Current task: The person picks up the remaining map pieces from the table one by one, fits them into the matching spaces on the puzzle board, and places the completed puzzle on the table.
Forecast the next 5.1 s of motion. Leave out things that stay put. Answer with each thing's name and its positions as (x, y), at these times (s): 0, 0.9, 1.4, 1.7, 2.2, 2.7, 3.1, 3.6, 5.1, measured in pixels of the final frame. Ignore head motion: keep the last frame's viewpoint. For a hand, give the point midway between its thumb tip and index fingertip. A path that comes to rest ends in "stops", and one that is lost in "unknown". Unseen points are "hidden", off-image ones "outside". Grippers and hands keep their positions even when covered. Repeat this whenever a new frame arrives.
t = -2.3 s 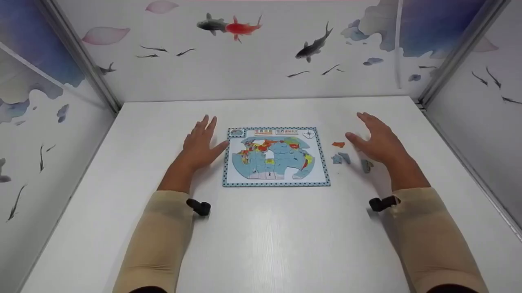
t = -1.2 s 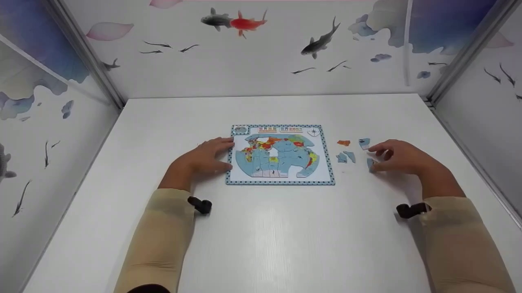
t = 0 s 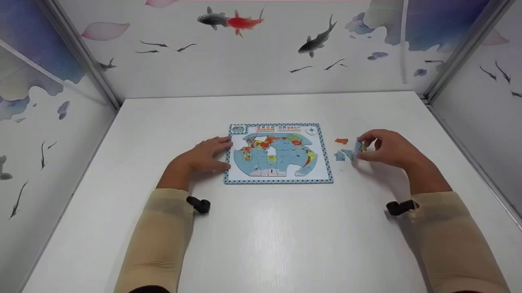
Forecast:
curved blue puzzle piece with yellow-green land: (360, 148) (327, 136) (292, 137) (283, 137) (247, 140) (239, 141) (239, 143) (240, 142) (243, 140)
right hand: (359, 151) (324, 139) (291, 140) (279, 139) (247, 142) (241, 143) (242, 144) (243, 143) (286, 127)

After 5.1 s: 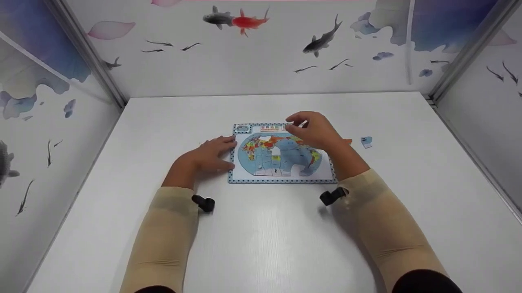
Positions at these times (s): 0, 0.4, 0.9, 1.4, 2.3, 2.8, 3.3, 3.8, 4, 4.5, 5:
blue puzzle piece with dark whale mark: (367, 142) (367, 142) (367, 142) (367, 142) (367, 142) (368, 144) (358, 136) (333, 137) (321, 139) (304, 143) (299, 155)
right hand: (290, 127) (331, 120) (365, 121) (369, 128) (369, 142) (366, 146) (356, 138) (331, 140) (320, 142) (303, 145) (297, 160)

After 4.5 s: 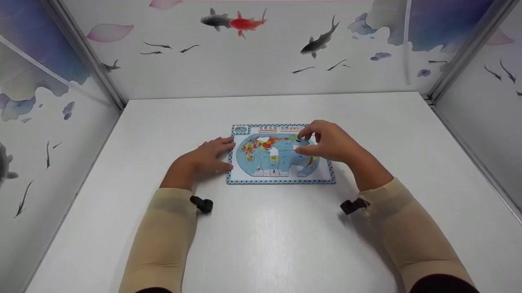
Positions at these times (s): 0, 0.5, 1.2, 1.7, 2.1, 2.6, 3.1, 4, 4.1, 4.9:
blue puzzle piece with dark whale mark: (302, 143) (297, 156) (295, 169) stops
right hand: (300, 146) (295, 160) (294, 174) (294, 173) (294, 173) (295, 173) (319, 148) (344, 138) (345, 138) (347, 144)

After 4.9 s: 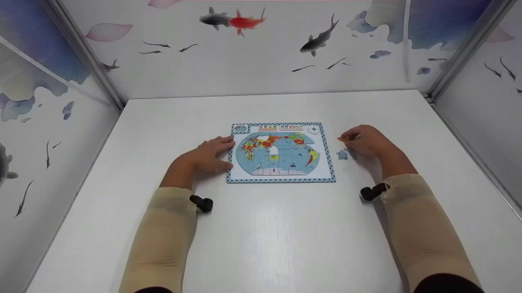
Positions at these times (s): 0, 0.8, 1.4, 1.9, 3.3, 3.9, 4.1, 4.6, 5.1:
orange puzzle piece: (343, 139) (333, 135) (301, 131) (268, 129) (260, 138) stops
right hand: (347, 142) (335, 138) (304, 134) (273, 132) (266, 139) (267, 140) (266, 140) (271, 133) (310, 133)

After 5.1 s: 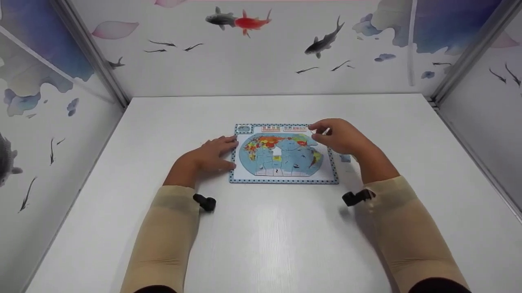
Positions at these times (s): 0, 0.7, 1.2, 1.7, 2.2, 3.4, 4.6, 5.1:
narrow blue puzzle piece: (354, 155) (354, 155) (354, 155) (354, 155) (355, 153) (322, 143) (317, 148) (316, 148)
right hand: (314, 135) (349, 138) (358, 144) (356, 156) (355, 155) (323, 145) (320, 152) (320, 151)

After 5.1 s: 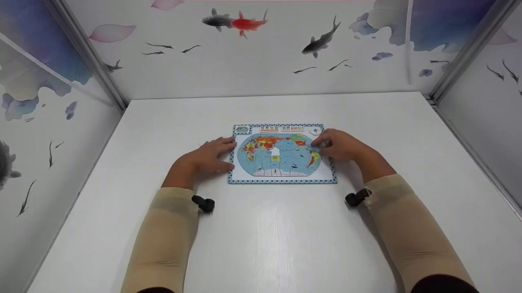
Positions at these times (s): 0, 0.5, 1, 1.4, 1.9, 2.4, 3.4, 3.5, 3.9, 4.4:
star-like blue puzzle piece: (344, 157) (344, 157) (344, 157) (344, 157) (344, 156) (343, 155) (295, 140) (288, 141) (278, 144) (276, 150)
right hand: (318, 151) (328, 146) (344, 150) (347, 154) (347, 157) (346, 157) (299, 142) (293, 142) (281, 146) (280, 151)

